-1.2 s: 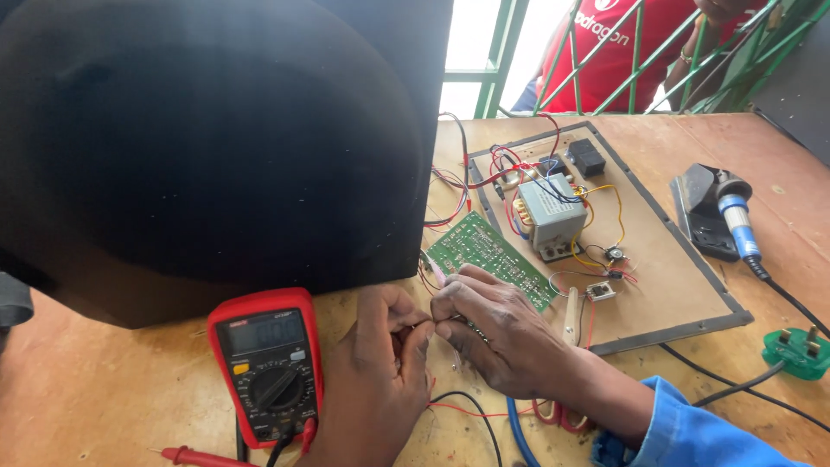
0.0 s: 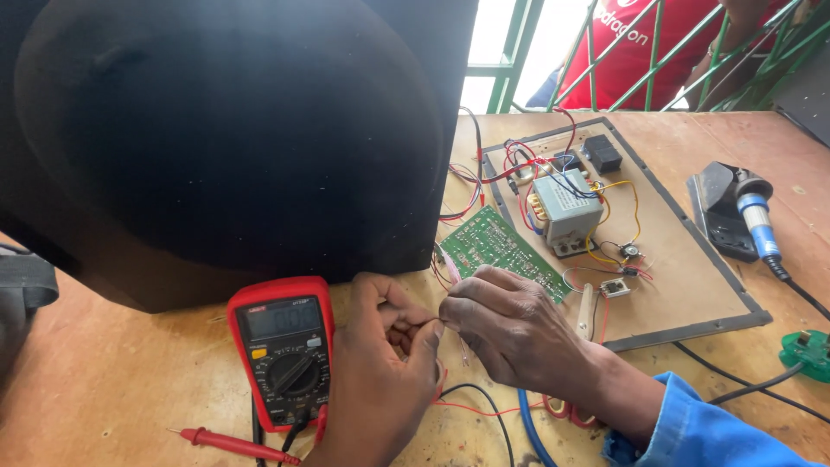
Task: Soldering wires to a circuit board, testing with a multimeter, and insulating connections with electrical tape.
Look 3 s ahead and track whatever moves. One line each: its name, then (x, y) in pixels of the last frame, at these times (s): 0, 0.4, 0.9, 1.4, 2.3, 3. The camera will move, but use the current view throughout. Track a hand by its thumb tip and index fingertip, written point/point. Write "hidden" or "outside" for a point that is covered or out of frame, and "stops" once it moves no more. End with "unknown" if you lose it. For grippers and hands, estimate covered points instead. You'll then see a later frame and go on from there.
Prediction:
red-handled scissors: (571, 403) (571, 403) (571, 403) (571, 403) (587, 402) (750, 396)
left hand: (434, 324)/(409, 311) (436, 326)/(412, 310) (431, 323)/(403, 306) (429, 327)/(409, 314) (432, 338)/(426, 312) (457, 306)/(442, 274)
right hand: (462, 323)/(445, 317) (453, 323)/(446, 319) (451, 319)/(447, 315) (450, 328)/(442, 320) (569, 356)/(597, 351) (761, 368)/(771, 374)

